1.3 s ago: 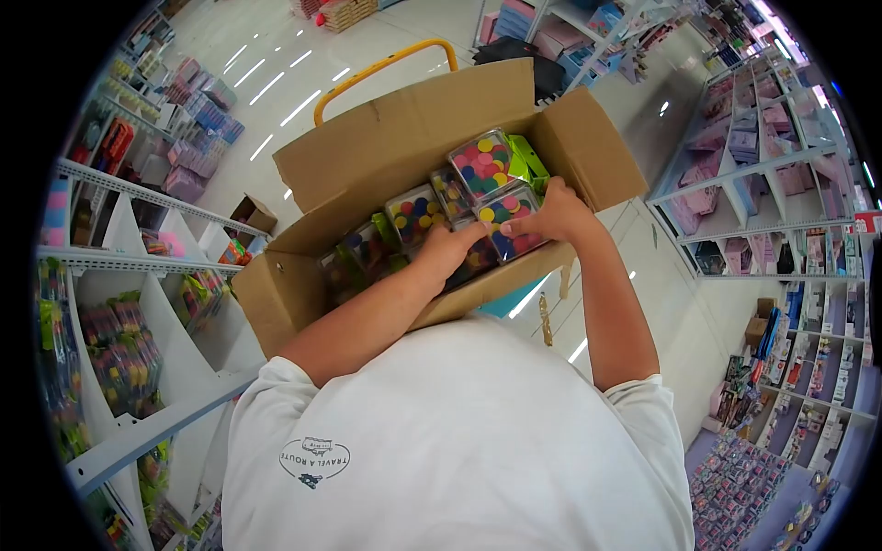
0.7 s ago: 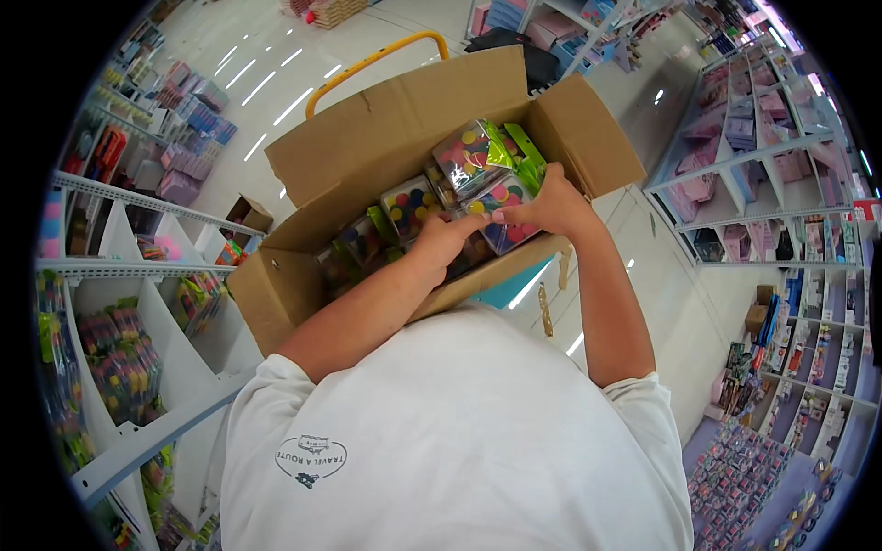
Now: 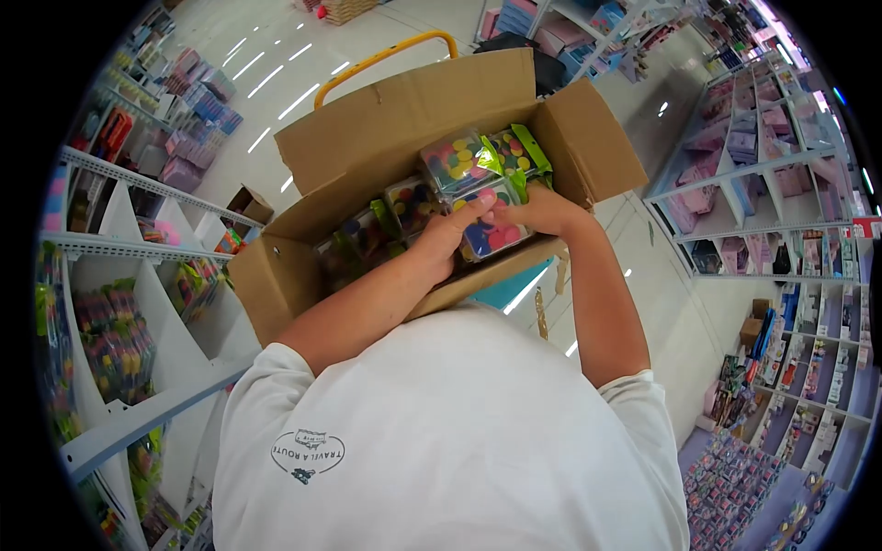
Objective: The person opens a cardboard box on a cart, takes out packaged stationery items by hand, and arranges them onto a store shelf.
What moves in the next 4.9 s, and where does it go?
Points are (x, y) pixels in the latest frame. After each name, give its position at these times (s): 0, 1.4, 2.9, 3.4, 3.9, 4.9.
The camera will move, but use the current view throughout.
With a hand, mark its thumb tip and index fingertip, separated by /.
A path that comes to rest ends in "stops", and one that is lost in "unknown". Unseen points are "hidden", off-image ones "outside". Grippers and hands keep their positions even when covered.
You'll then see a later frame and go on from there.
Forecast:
stack of clear packs of colorful discs: (492, 225) (478, 219) (457, 202) (450, 201) (459, 207) (338, 523)
stack of clear packs of colorful discs: (460, 163) (456, 172) (443, 151) (430, 151) (450, 110) (270, 516)
left hand: (488, 199)/(494, 201) (475, 184)/(442, 160) (445, 171)/(418, 156) (440, 174)/(413, 151) (466, 196)/(397, 114) (311, 524)/(271, 479)
right hand: (490, 222)/(495, 209) (481, 172)/(468, 183) (448, 148)/(459, 160) (449, 140)/(439, 154) (505, 121)/(476, 122) (285, 491)/(295, 473)

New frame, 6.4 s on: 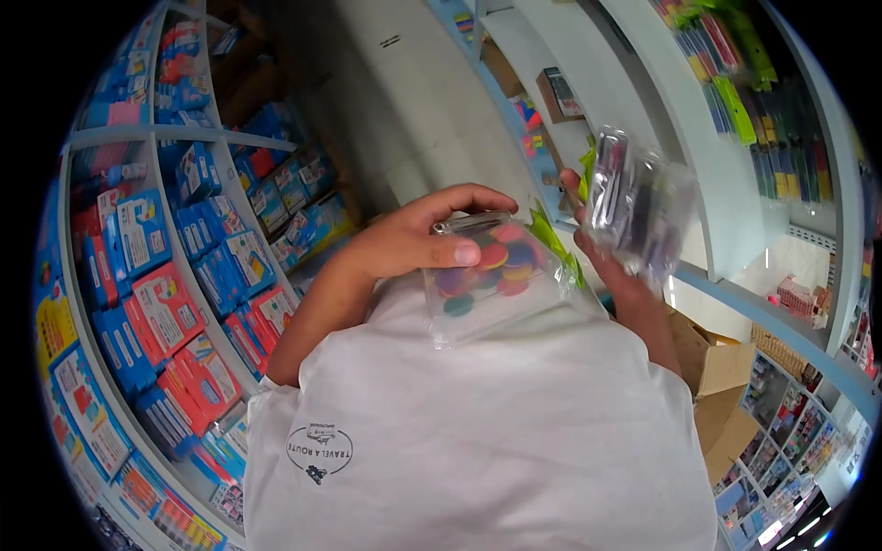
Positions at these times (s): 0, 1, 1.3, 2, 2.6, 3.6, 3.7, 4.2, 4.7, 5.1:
stack of clear packs of colorful discs: (493, 275) outside outside hidden hidden outside outside outside outside outside
stack of clear packs of colorful discs: (637, 209) outside hidden hidden hidden outside outside outside outside outside
left hand: (480, 253)/(511, 213) outside outside unknown

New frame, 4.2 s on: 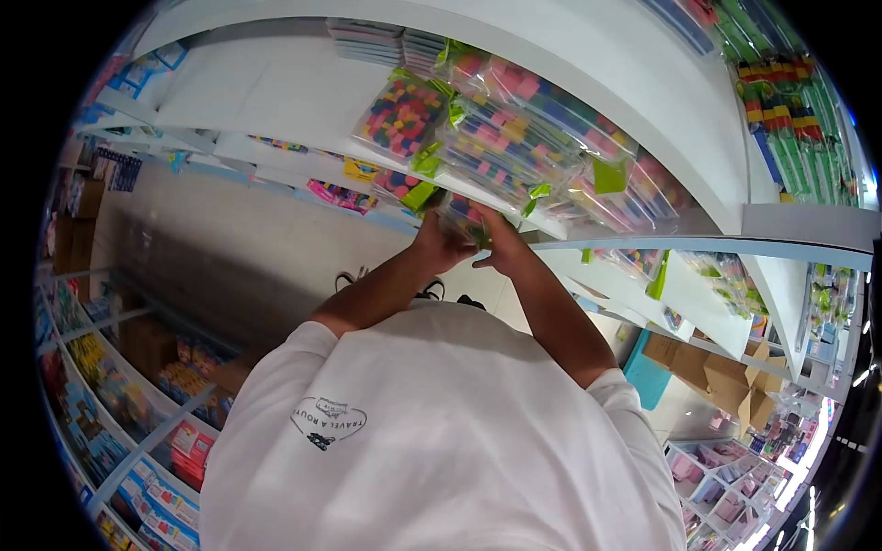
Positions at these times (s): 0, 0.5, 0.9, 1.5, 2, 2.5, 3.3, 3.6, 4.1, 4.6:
stack of clear packs of colorful discs: (463, 220) (468, 212) (470, 213) (467, 211) (460, 213) hidden hidden hidden (484, 224) (484, 224)
disc packs with green header: (401, 186) (401, 186) (401, 186) (401, 186) (411, 189) (435, 206) (426, 197) (430, 199) (432, 204) (411, 192)
left hand: (439, 199)/(474, 207) (447, 187)/(476, 182) (423, 194)/(462, 205) (363, 196)/(369, 200) (383, 174)/(363, 178) (412, 169)/(449, 177) (416, 152)/(449, 151) (417, 157)/(455, 159) (447, 176)/(474, 189) (433, 270)/(418, 269)
right hand: (477, 202)/(472, 209) (476, 205)/(482, 204) (479, 205)/(480, 207) (470, 207)/(483, 204) (470, 201)/(474, 199) (467, 209)/(455, 204) (474, 192)/(450, 193) (470, 194)/(465, 203) (457, 236)/(450, 245) (488, 346)/(492, 346)

